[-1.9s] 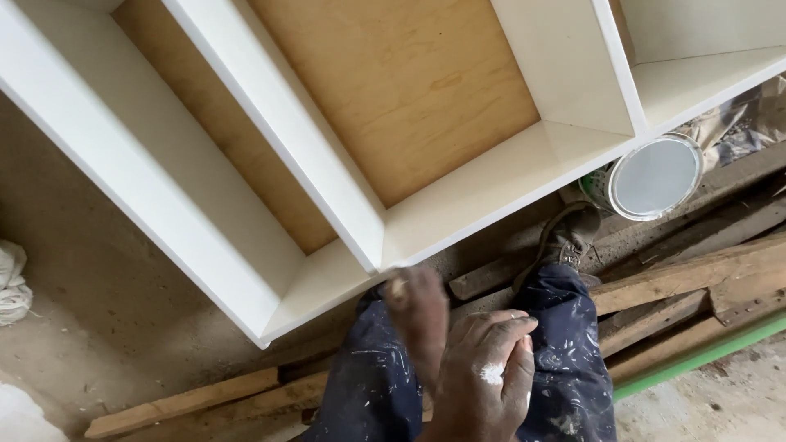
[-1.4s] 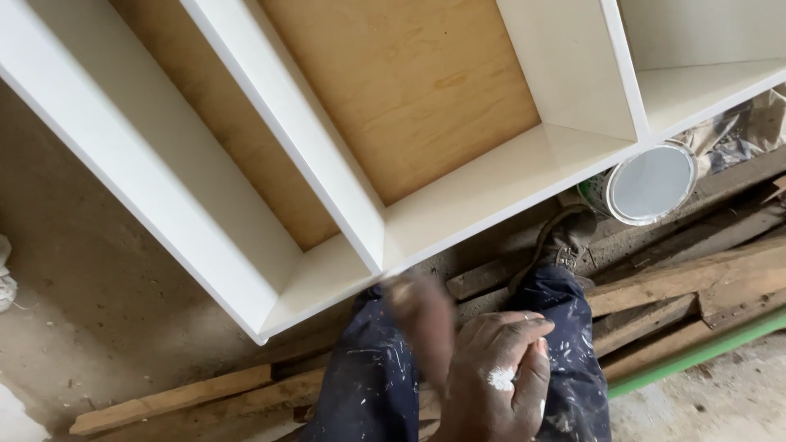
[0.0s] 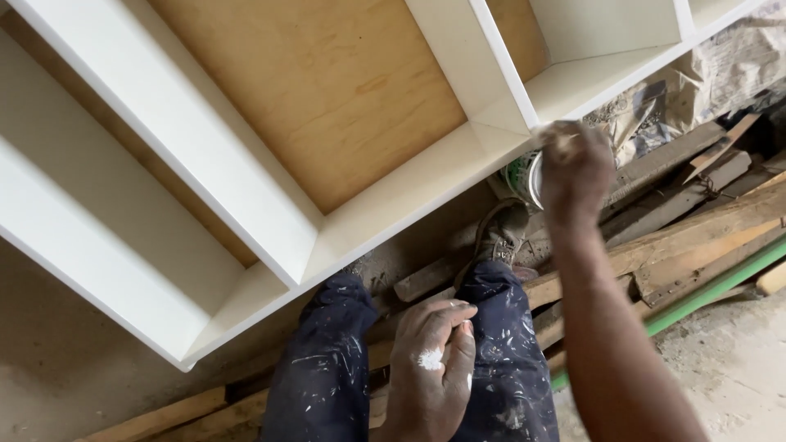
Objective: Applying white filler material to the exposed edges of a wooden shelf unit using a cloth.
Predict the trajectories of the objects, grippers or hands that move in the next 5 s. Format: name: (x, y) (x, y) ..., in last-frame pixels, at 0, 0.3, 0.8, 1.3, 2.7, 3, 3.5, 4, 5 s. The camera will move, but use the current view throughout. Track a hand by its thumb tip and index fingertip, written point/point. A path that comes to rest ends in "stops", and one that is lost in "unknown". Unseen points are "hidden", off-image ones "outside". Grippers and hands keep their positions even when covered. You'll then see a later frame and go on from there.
small wad of cloth coated in white filler: (559, 145) (473, 196) (296, 307) (389, 191) (311, 312) (304, 307) (322, 298) (415, 243) (497, 211)
left hand: (464, 325)/(476, 310) (449, 341)/(460, 324) (401, 348)/(410, 330) (377, 365)/(392, 346) (207, 408)/(231, 386) (226, 407)/(235, 394) (250, 404)/(265, 385) (311, 353)/(335, 330) (442, 256)/(446, 237)
right hand: (549, 130)/(553, 130) (457, 197)/(467, 197) (292, 309)/(292, 296) (386, 214)/(389, 208) (295, 311)/(321, 302) (289, 308)/(307, 302) (310, 307)/(328, 293) (402, 251)/(423, 241) (491, 222)/(495, 206)

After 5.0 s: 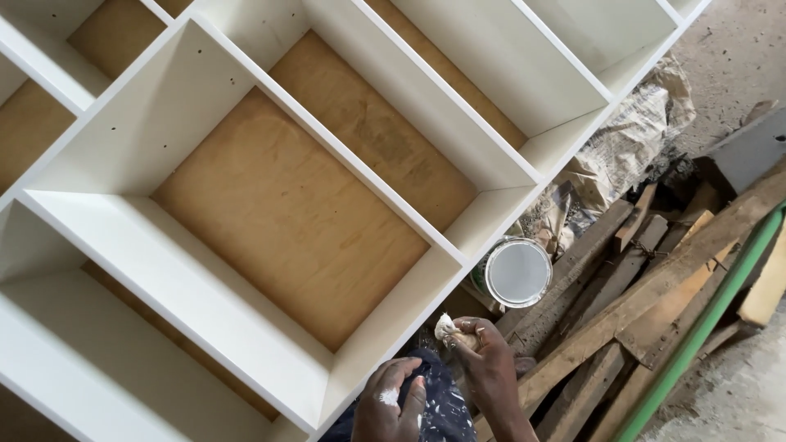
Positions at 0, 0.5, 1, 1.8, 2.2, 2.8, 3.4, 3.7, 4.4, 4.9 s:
small wad of cloth coated in white filler: (453, 331) (468, 312) (522, 284) (506, 263) (507, 268) (500, 283) (505, 279) (513, 288) (469, 292) (476, 275)
left hand: (417, 379)/(420, 361) (437, 356)/(438, 337) (491, 373)/(485, 346) (502, 336)/(489, 313) (506, 328)/(493, 309) (506, 318)/(495, 303) (486, 306)/(491, 303) (458, 291)/(462, 287) (380, 289)/(388, 283) (355, 300)/(361, 293)
right hand: (450, 341)/(451, 327) (469, 318)/(467, 307) (514, 281)/(523, 280) (501, 260)/(505, 278) (513, 273)/(512, 265) (511, 279)/(506, 281) (507, 274)/(507, 278) (519, 275)/(514, 281) (468, 302)/(470, 287) (466, 269)/(467, 277)

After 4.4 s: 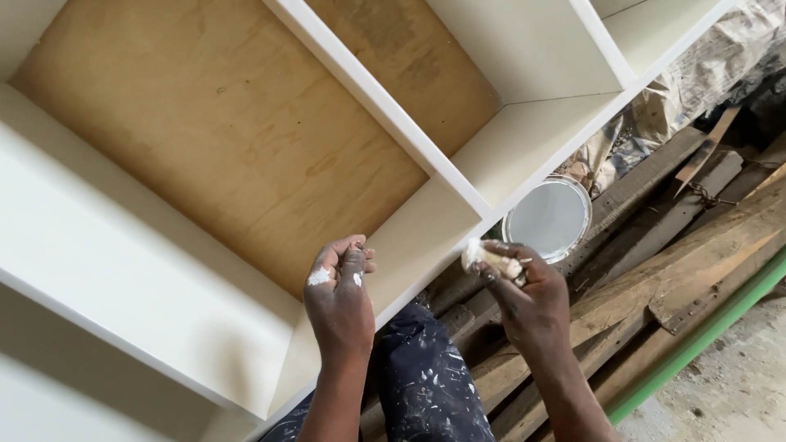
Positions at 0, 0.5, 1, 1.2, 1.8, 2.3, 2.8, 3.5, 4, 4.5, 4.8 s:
small wad of cloth coated in white filler: (486, 258) (500, 235) (312, 388) (379, 328) (544, 196) (296, 417) (511, 217) (538, 183) (702, 33) (511, 232) (452, 156)
left hand: (351, 251)/(364, 241) (312, 266)/(322, 253) (256, 352)/(267, 334) (277, 377)/(293, 361) (269, 373)/(284, 354) outside/(204, 415) (400, 415)/(417, 398) (609, 267)/(612, 264) (596, 280)/(598, 276) (463, 328)/(475, 315) (375, 326)/(396, 316)
right hand: (484, 273)/(488, 249) (487, 225)/(485, 235) (315, 412)/(306, 393) (377, 337)/(372, 324) (525, 194)/(539, 193) (295, 437)/(287, 406) (502, 217)/(511, 201) (522, 185)/(537, 214) (696, 25)/(704, 21) (496, 239)/(509, 224) (440, 154)/(449, 150)

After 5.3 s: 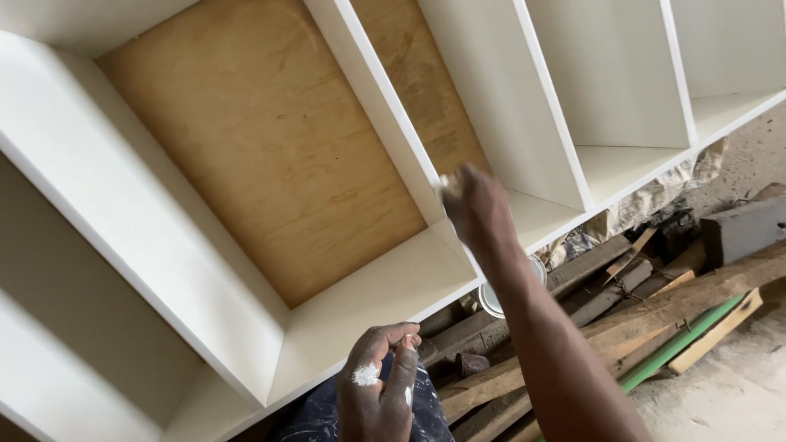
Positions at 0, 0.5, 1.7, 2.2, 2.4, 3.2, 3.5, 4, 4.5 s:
small wad of cloth coated in white filler: (450, 185) (493, 284) (422, 126) (521, 295) (538, 303) (497, 268) (505, 272) (493, 279) (509, 270)
left hand: (406, 341)/(416, 331) (420, 364)/(430, 356) (439, 270)/(445, 260) (502, 327)/(507, 319) (510, 335)/(511, 327) (490, 325)/(488, 317) (494, 324)/(493, 316) (495, 322)/(495, 315) (503, 324)/(499, 314)
right hand: (442, 187)/(464, 198) (486, 281)/(491, 283) (427, 138)/(441, 136) (513, 294)/(515, 294) (529, 303)/(533, 302) (495, 271)/(497, 277) (501, 272)/(497, 280) (497, 289)/(499, 278) (505, 269)/(500, 280)

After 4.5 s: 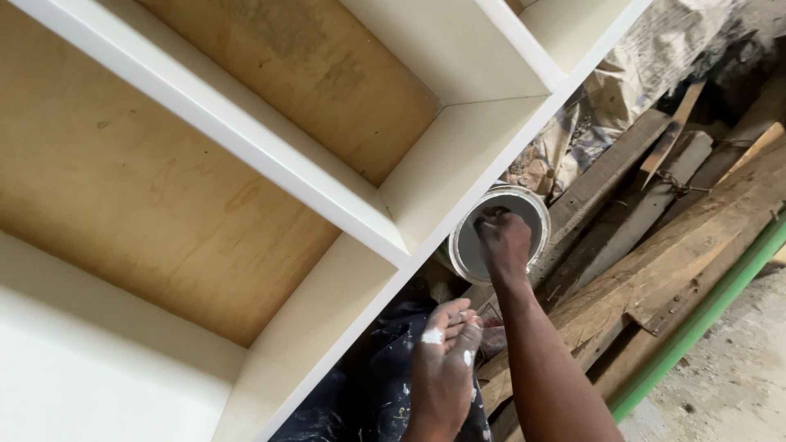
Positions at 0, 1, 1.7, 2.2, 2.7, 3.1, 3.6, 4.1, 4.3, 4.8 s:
small wad of cloth coated in white filler: (486, 221) (470, 249) (485, 215) (477, 244) (479, 256) (481, 260) (471, 254) (480, 265) (476, 270) (449, 253)
left hand: (473, 321)/(472, 300) (474, 315)/(474, 300) (477, 312)/(477, 298) (474, 307)/(475, 292) (469, 307)/(473, 293) (462, 306)/(470, 293) (462, 307)/(469, 296) (448, 364)/(448, 384) (392, 386)/(406, 406) (296, 379)/(323, 381)
right hand: (480, 221)/(477, 239) (489, 246)/(477, 245) (493, 230)/(493, 235) (491, 247)/(476, 232) (493, 250)/(492, 249) (484, 243)/(479, 250) (486, 243)/(473, 252) (503, 251)/(486, 253) (493, 288)/(472, 254) (440, 247)/(448, 279)

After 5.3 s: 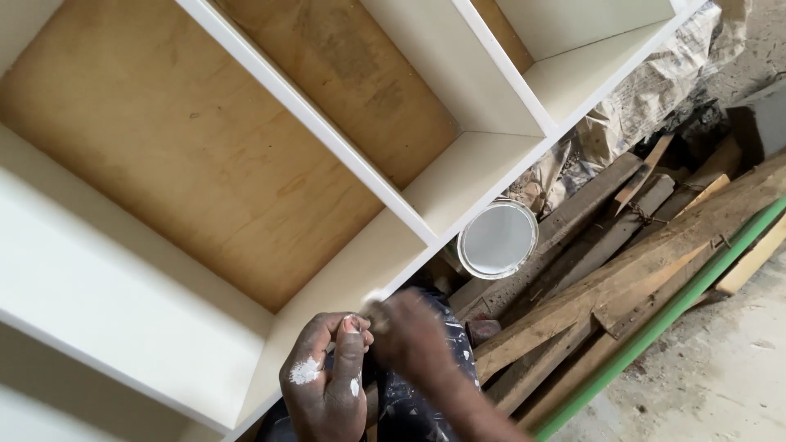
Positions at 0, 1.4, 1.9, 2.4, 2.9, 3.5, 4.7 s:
small wad of cloth coated in white filler: (375, 309) (344, 331) (574, 141) (472, 235) (525, 181) (371, 195) (370, 188)
left hand: (348, 324)/(366, 329) (292, 425)/(316, 423) (433, 341)/(447, 352) (493, 278)/(507, 290) (449, 300)/(462, 305) (347, 359)/(369, 360) (336, 277)/(357, 275)
right hand: (384, 316)/(367, 309) (340, 342)/(338, 338) (564, 136)/(561, 140) (475, 230)/(468, 232) (524, 182)/(520, 185) (358, 193)/(374, 194) (353, 186)/(374, 187)

